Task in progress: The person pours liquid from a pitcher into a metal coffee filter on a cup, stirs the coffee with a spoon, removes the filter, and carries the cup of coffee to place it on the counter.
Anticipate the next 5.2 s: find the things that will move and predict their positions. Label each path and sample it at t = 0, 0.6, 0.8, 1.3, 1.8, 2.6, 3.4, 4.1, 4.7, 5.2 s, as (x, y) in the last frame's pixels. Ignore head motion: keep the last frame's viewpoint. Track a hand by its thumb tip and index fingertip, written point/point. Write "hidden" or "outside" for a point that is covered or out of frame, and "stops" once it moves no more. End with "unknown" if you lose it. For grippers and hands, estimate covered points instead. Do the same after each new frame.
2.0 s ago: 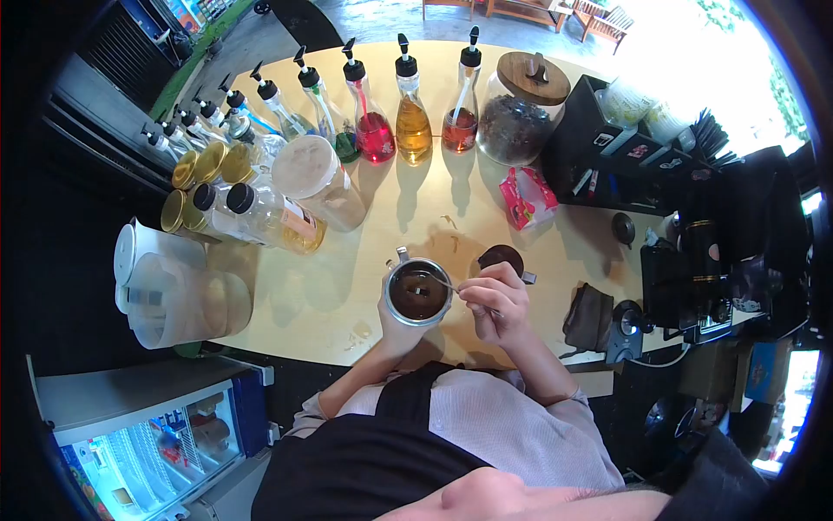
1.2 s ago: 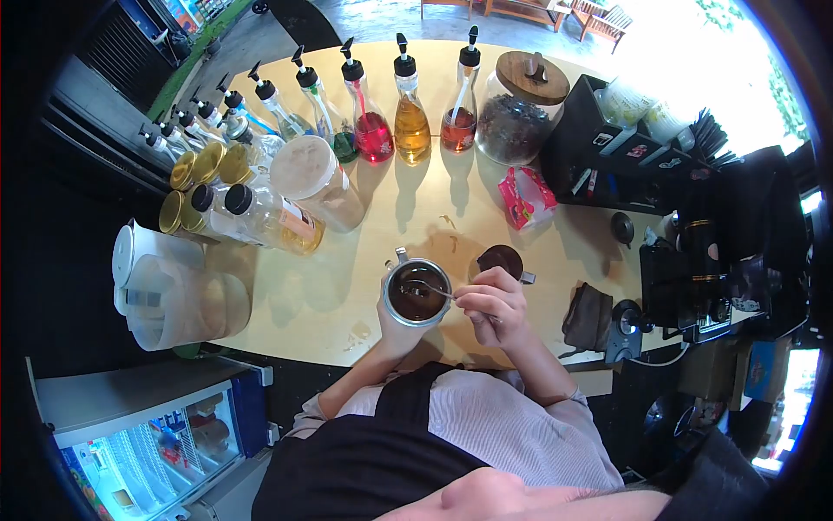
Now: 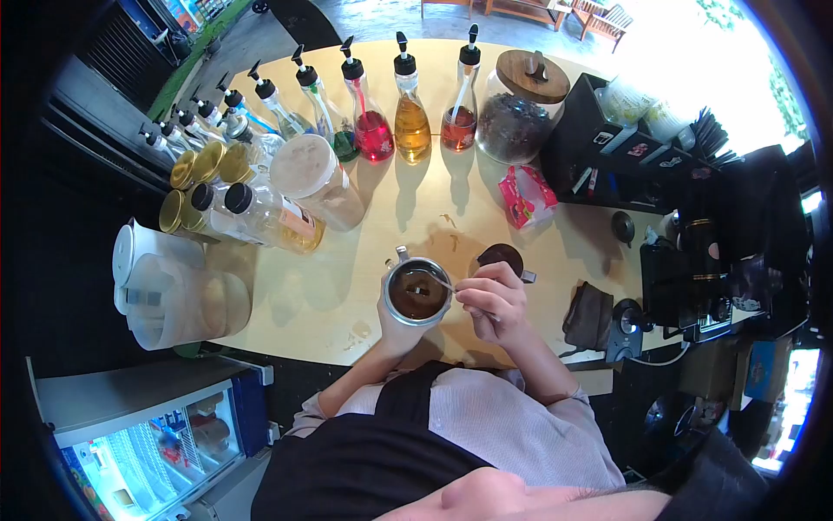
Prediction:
metal spoon: (448, 287) (447, 288) (449, 284) (449, 289) (450, 288) (452, 294) (466, 289) (452, 308) hidden hidden
left hand: (446, 303)/(415, 266) (447, 304)/(419, 265) (445, 304)/(422, 266) (444, 302)/(419, 266) (444, 302)/(419, 266) (444, 300)/(420, 265) (438, 311)/(411, 264) (439, 308)/(405, 269) (430, 298)/(412, 270) (427, 300)/(408, 272)
right hand: (459, 298)/(461, 289) (460, 299)/(462, 289) (461, 295)/(463, 285) (462, 298)/(463, 290) (463, 297)/(463, 289) (466, 298)/(467, 293) (476, 317)/(474, 307) (453, 316)/(464, 287) (403, 315)/(444, 264) (405, 316)/(439, 263)

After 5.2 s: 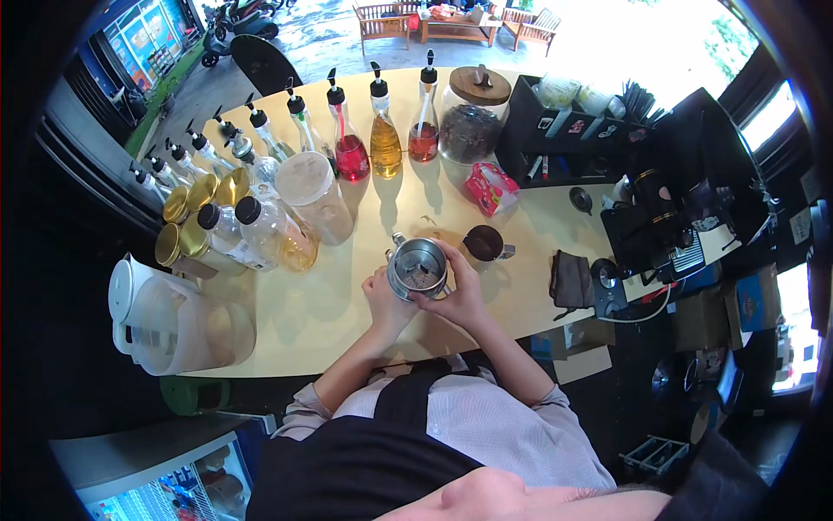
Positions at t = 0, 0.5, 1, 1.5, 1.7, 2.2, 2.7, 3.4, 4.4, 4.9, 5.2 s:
metal coffee filter: (419, 267) (419, 266) (419, 265) (418, 265) (418, 266) (419, 261) (420, 252) (422, 238) (490, 234) stops
left hand: (425, 287)/(404, 265) (422, 290)/(402, 263) (423, 290)/(405, 261) (421, 288)/(405, 263) (422, 287)/(405, 263) (425, 288)/(405, 264) (429, 293)/(404, 268) (433, 294)/(404, 265) (434, 294)/(407, 263) (428, 301)/(410, 267) (395, 303)/(377, 272)

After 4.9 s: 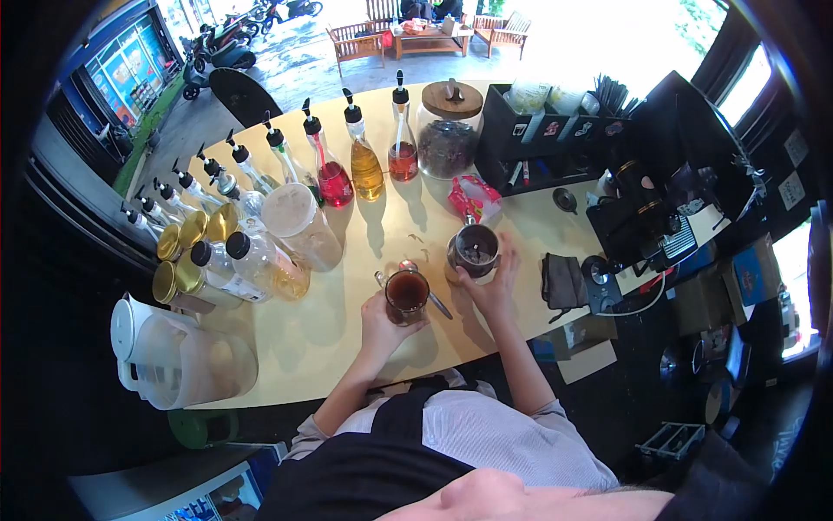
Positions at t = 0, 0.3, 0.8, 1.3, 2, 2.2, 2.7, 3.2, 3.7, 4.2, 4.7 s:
glass mug of coffee: (406, 294) (406, 294) (408, 296) (408, 301) (433, 324) (466, 346) (570, 430) (619, 488) (667, 478) (715, 436) (739, 398)
left hand: (421, 317)/(400, 286) (389, 323)/(368, 294) (355, 268)/(382, 265) (363, 286)/(378, 310) (396, 311)/(401, 339) (429, 329)/(427, 358) (550, 410)/(532, 430) (613, 467)/(594, 480) (667, 457)/(652, 470) (714, 421)/(700, 430) (735, 387)/(726, 398)
right hand: (460, 269)/(499, 233) (454, 315)/(504, 291) (386, 323)/(435, 278) (395, 320)/(426, 275) (416, 342)/(446, 300) (445, 359)/(478, 321) (548, 435)/(587, 410) (601, 487)/(633, 477) (654, 475)/(676, 473) (705, 434)/(719, 431) (731, 401)/(742, 391)

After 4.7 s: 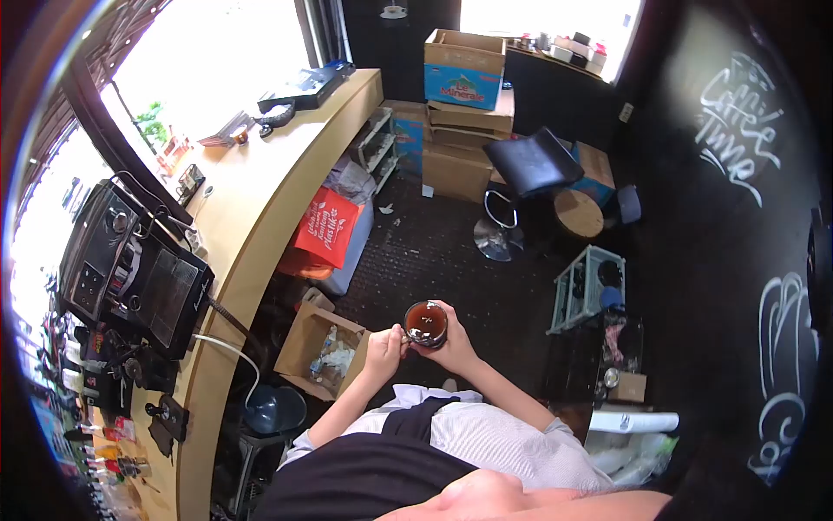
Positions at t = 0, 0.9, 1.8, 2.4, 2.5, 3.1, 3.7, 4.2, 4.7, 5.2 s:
glass mug of coffee: (426, 324) (371, 161) (287, 110) (255, 113) (252, 115) (242, 123) (234, 126) (228, 130) stops
left hand: (397, 321)/(400, 348) (355, 189)/(364, 208) (279, 138)/(290, 147) (249, 141)/(261, 146) (247, 143)/(256, 147) (235, 149)/(246, 152) (228, 151)/(239, 154) (223, 150)/(233, 152) (221, 148)/(231, 150) (222, 142)/(232, 146)
right hand: (415, 342)/(433, 300) (372, 197)/(371, 166) (296, 136)/(285, 122) (262, 135)/(250, 126) (259, 136)/(248, 127) (249, 142)/(236, 137) (240, 145)/(231, 141) stops

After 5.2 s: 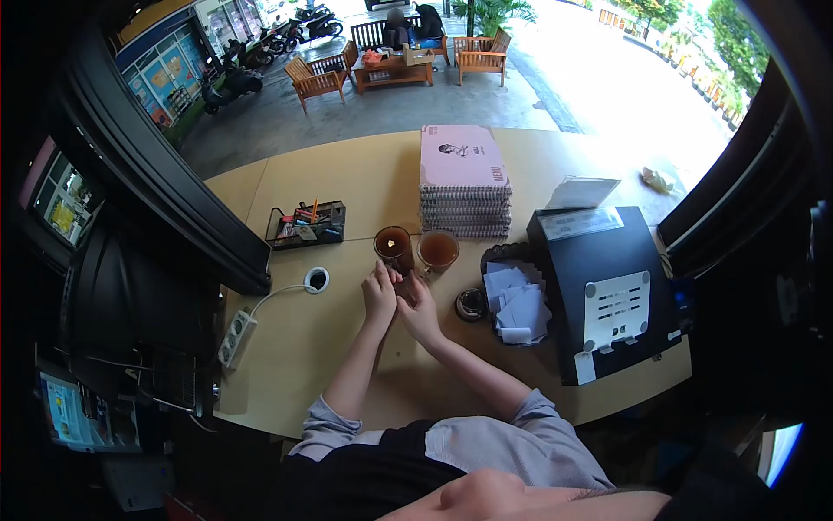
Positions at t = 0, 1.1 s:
glass mug of coffee: (393, 249) (391, 269)
left hand: (378, 257)/(391, 277) (400, 376)/(391, 347)
right hand: (398, 295)/(412, 267) (377, 378)/(376, 345)

